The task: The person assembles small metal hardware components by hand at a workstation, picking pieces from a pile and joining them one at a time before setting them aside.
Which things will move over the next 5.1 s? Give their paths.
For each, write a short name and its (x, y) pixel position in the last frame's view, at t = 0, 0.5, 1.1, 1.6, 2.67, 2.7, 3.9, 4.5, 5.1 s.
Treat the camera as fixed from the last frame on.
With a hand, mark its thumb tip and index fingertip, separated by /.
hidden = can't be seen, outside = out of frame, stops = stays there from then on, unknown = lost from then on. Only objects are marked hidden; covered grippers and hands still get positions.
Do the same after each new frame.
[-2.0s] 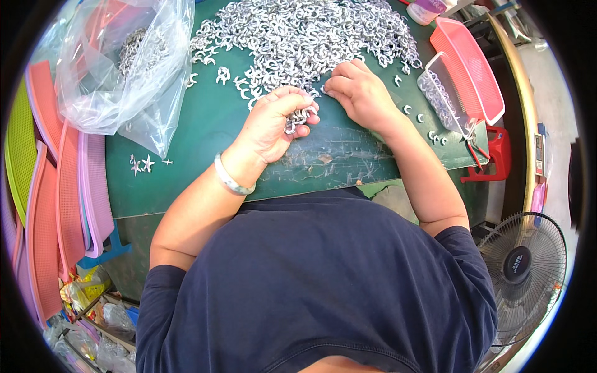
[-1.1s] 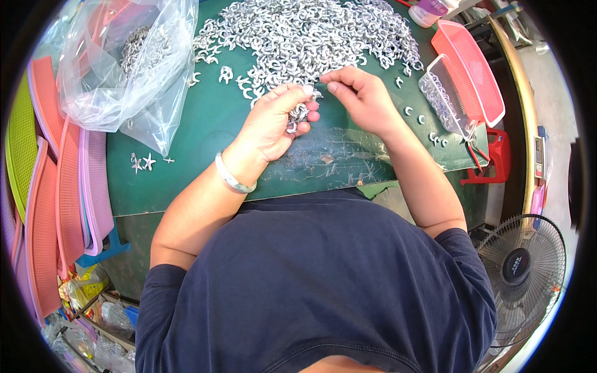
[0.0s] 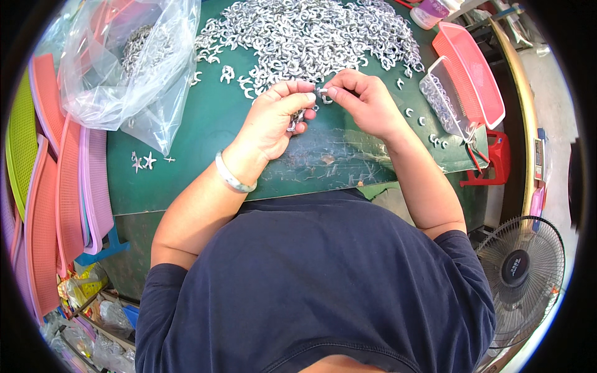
bunch of silver crescent pieces: (297, 118) (296, 116) (304, 119) (301, 121) (260, 92) (240, 83) hidden hidden hidden
left hand: (311, 95)/(309, 91) (307, 97)/(306, 93) (316, 94)/(315, 98) (311, 100)/(310, 99) (269, 66)/(267, 67) (248, 54)/(246, 55) (291, 124)/(301, 120) (181, 154)/(188, 139) (209, 147)/(211, 136)
right hand: (330, 93)/(326, 93) (331, 100)/(331, 95) (338, 86)/(331, 85) (343, 102)/(361, 100) (346, 61)/(341, 44) (343, 61)/(336, 43) (317, 117)/(321, 115) (285, 111)/(271, 105) (323, 119)/(317, 114)

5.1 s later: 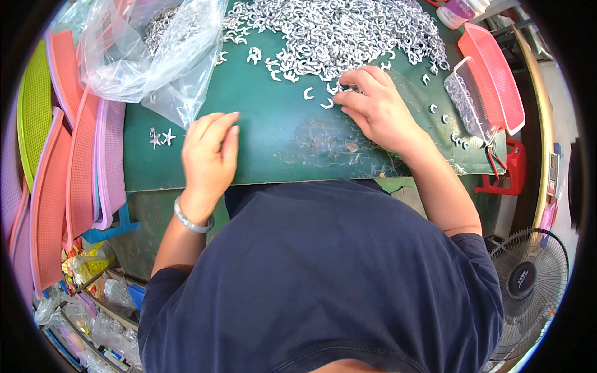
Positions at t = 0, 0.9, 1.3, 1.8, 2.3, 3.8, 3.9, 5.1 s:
bunch of silver crescent pieces: hidden (295, 105) (296, 105) (308, 105) (312, 111) (349, 124) stops
silver crescent piece: hidden (307, 95) (308, 93) (320, 100) hidden hidden hidden hidden
left hand: (232, 127)/(235, 115) (294, 116)/(291, 112) (297, 117)/(294, 110) (305, 111)/(308, 105) (325, 92)/(338, 95) (361, 110)/(367, 110) (362, 110)/(368, 112) (365, 108)/(372, 114)
right hand: (348, 107)/(343, 102) (316, 99)/(313, 90) (319, 94)/(315, 93) (328, 99)/(322, 99) (389, 95)/(392, 91) (394, 109)/(392, 102) (390, 108)/(390, 101) (386, 87)/(387, 80)

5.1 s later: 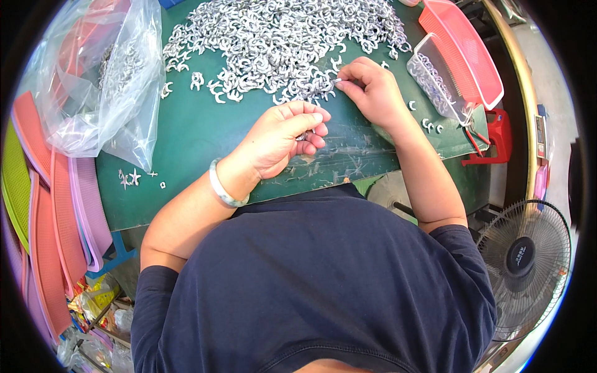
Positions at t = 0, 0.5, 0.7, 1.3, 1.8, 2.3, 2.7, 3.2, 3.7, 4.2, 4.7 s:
bunch of silver crescent pieces: (304, 135) (306, 132) (304, 135) (305, 128) (302, 134) (299, 133) (298, 132) (287, 129) (264, 118) (105, 58) hidden
silver crescent piece: (336, 63) (336, 63) (336, 67) (329, 97) (314, 107) hidden hidden hidden hidden hidden hidden
silver crescent piece: hidden hidden hidden (336, 61) (336, 61) (338, 67) (341, 75) (362, 88) (407, 70) hidden hidden
left hand: (317, 114)/(327, 118) (315, 110)/(327, 112) (314, 117)/(327, 116) (311, 105)/(326, 105) (313, 110)/(318, 118) (308, 113)/(320, 112) (308, 112)/(319, 112) (304, 104)/(311, 106) (279, 92)/(287, 93) (102, 60)/(99, 43) (291, 111)/(292, 98)
right hand: (342, 83)/(342, 76) (347, 79)/(341, 69) (347, 70)/(341, 60) (331, 103)/(332, 93) (347, 65)/(343, 56) (345, 65)/(342, 60) (348, 75)/(337, 74) (369, 89)/(357, 84) (410, 75)/(406, 68) (365, 84)/(362, 67) (320, 96)/(318, 85)

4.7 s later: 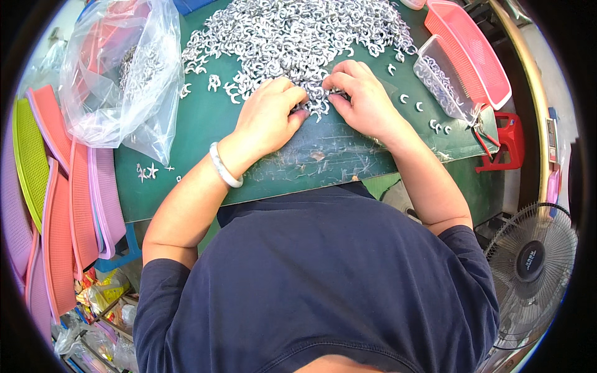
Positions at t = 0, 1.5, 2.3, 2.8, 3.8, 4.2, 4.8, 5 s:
bunch of silver crescent pieces: hidden hidden (290, 112) (312, 115) hidden hidden (274, 107) (272, 105)
left hand: (302, 112)/(303, 99) (297, 119)/(296, 112) (294, 114)/(294, 105) (311, 113)/(314, 113) (290, 108)/(291, 104) (298, 118)/(298, 109) (279, 111)/(281, 98) (296, 111)/(296, 101)
right hand: (330, 98)/(328, 87) (333, 106)/(331, 88) (332, 116)/(327, 88) (326, 122)/(325, 88) (324, 122)/(324, 116) (311, 126)/(319, 119) (340, 102)/(339, 94) (327, 120)/(324, 106)

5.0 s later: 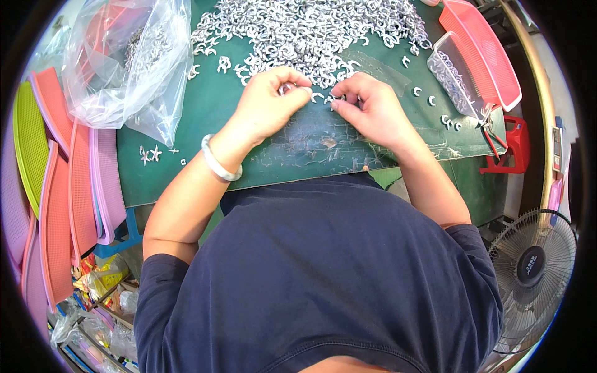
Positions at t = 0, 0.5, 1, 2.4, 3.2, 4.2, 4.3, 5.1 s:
bunch of silver crescent pieces: (285, 90) (307, 102) (289, 104) (322, 92) (288, 96) (307, 103) stops
small cluster of silver crescent pieces: (359, 101) (344, 108) (330, 113) (379, 99) (382, 85) (358, 80) (362, 78) (374, 88)
left hand: (308, 97)/(309, 87) (313, 106)/(307, 100) (304, 106)/(301, 99) (330, 94)/(323, 93) (292, 90)/(301, 81) (321, 88)/(317, 85) (321, 85)/(317, 83) (338, 90)/(334, 85)
right hand: (340, 108)/(337, 94) (337, 113)/(336, 104) (331, 118)/(334, 110) (364, 100)/(367, 90) (369, 90)/(367, 76) (363, 83)/(358, 78) (367, 81)/(362, 76) (354, 89)/(354, 81)

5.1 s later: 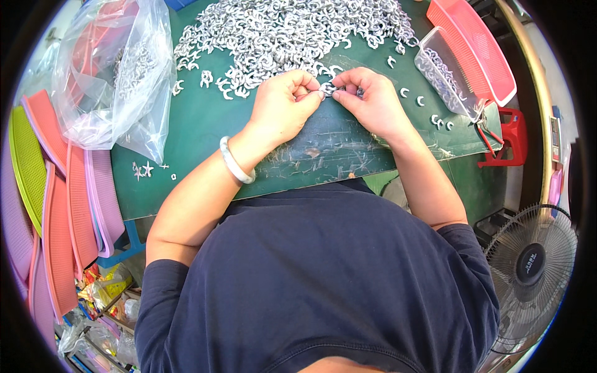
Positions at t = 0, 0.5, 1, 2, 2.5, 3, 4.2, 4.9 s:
bunch of silver crescent pieces: (288, 110) (289, 107) (290, 87) (295, 89) (297, 90) (288, 115) (272, 127) (255, 111)
small cluster of silver crescent pieces: (358, 91) (366, 89) (361, 93) (344, 86) (343, 84) (345, 89) (299, 97) (287, 103)
left hand: (321, 97)/(317, 92) (300, 95)/(299, 88) (315, 86)/(315, 81) (324, 93)/(321, 83) (315, 90)/(314, 90) (302, 86)/(306, 92) (284, 104)/(287, 101) (276, 108)/(279, 96)
right hand: (338, 94)/(338, 85) (343, 88)/(340, 85) (342, 94)/(339, 76) (341, 89)/(337, 79) (346, 88)/(340, 85) (348, 100)/(342, 90) (306, 101)/(298, 96) (302, 113)/(292, 104)

